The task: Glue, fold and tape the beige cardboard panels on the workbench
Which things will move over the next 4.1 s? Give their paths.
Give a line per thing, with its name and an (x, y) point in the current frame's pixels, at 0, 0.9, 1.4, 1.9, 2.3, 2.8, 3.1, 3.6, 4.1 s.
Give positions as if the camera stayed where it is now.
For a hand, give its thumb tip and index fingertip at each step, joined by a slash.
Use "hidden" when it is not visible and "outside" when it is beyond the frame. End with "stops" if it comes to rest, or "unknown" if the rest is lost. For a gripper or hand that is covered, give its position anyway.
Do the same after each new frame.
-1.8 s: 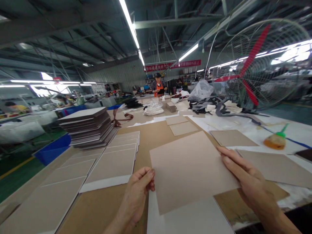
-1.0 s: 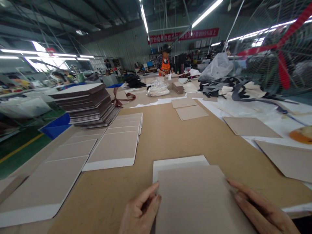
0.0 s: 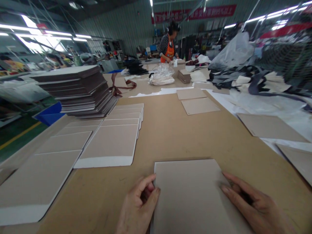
beige cardboard panel: (193, 200) (192, 195) (190, 195) (190, 196) (191, 197) (192, 195) (193, 195) (194, 194) (167, 181)
white backing board: (184, 162) (184, 162) (184, 162) (184, 162) (184, 162) (184, 162) (184, 162) outside (154, 222)
right hand: (224, 187)/(224, 176) (225, 191)/(224, 178) (223, 188)/(220, 177) (222, 185)/(219, 175) (221, 188)/(218, 176) (213, 193)/(191, 177) (229, 180)/(213, 170) (217, 165)/(213, 159) (190, 142)/(191, 136)

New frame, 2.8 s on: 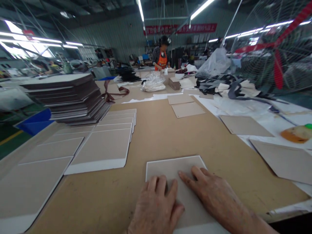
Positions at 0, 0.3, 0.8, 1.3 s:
beige cardboard panel: (181, 189) (183, 189) (183, 188) (158, 176)
white backing board: (195, 229) (195, 229) (197, 233) (138, 227)
left hand: (177, 206)/(176, 182) (165, 212)/(168, 187) (167, 213)/(167, 186) (123, 209)/(120, 190)
right hand: (199, 185)/(181, 173) (212, 173)/(200, 165) (201, 160)/(199, 156) (176, 140)/(178, 135)

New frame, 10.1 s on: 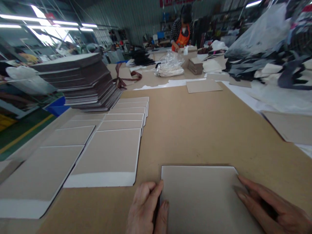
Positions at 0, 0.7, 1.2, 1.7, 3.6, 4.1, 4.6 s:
beige cardboard panel: (205, 205) (205, 206) (204, 213) (207, 213) (243, 172) (154, 208) (103, 178)
white backing board: (197, 167) (197, 167) (197, 167) (197, 167) (235, 153) (142, 172) (103, 211)
left hand: (164, 203)/(165, 184) (163, 203)/(165, 187) (165, 202)/(166, 187) (183, 217)/(195, 200) unknown

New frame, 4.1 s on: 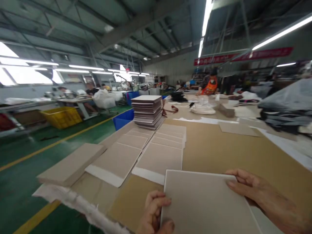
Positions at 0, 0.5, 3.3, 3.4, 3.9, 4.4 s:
beige cardboard panel: (207, 205) (160, 174) (164, 163) stops
beige cardboard panel: (238, 129) (238, 129) (254, 156) (254, 156) (255, 155) (264, 143)
white backing board: (200, 173) (158, 199) hidden hidden hidden hidden
left hand: (168, 222)/(167, 206) (138, 170)/(137, 165) (243, 176)/(239, 173) (244, 173)/(238, 170) (241, 164)/(242, 158) (231, 154)/(230, 161)
right hand: (228, 178)/(224, 179) (178, 153)/(178, 153) (289, 161)/(287, 156) unknown

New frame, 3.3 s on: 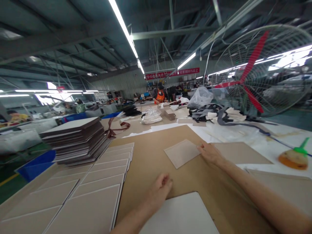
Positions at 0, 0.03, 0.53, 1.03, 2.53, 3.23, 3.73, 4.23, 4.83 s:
beige cardboard panel: (183, 153) (183, 153) (185, 151) (180, 142) outside outside outside outside outside
left hand: (170, 180)/(171, 177) (171, 177)/(171, 174) (172, 167)/(174, 160) (157, 165)/(160, 171) (131, 219)/(132, 217) outside/(146, 233) outside/(147, 228) outside/(148, 226) outside/(148, 224)

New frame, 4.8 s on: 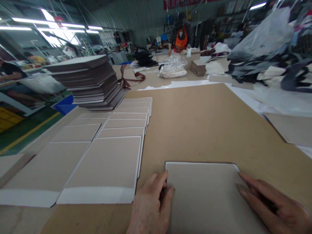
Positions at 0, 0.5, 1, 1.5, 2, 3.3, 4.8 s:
beige cardboard panel: (209, 201) (208, 202) (207, 203) (205, 202) (207, 204) (218, 212) (214, 205)
left hand: (171, 188)/(172, 176) (172, 188)/(171, 175) (170, 186)/(170, 172) (170, 187)/(169, 172) (169, 185)/(169, 173) (189, 233)/(181, 203) (181, 219)/(181, 197)
right hand: (242, 192)/(239, 176) (240, 191)/(236, 176) (241, 190)/(235, 176) (241, 188)/(233, 174) (241, 188)/(232, 174) unknown

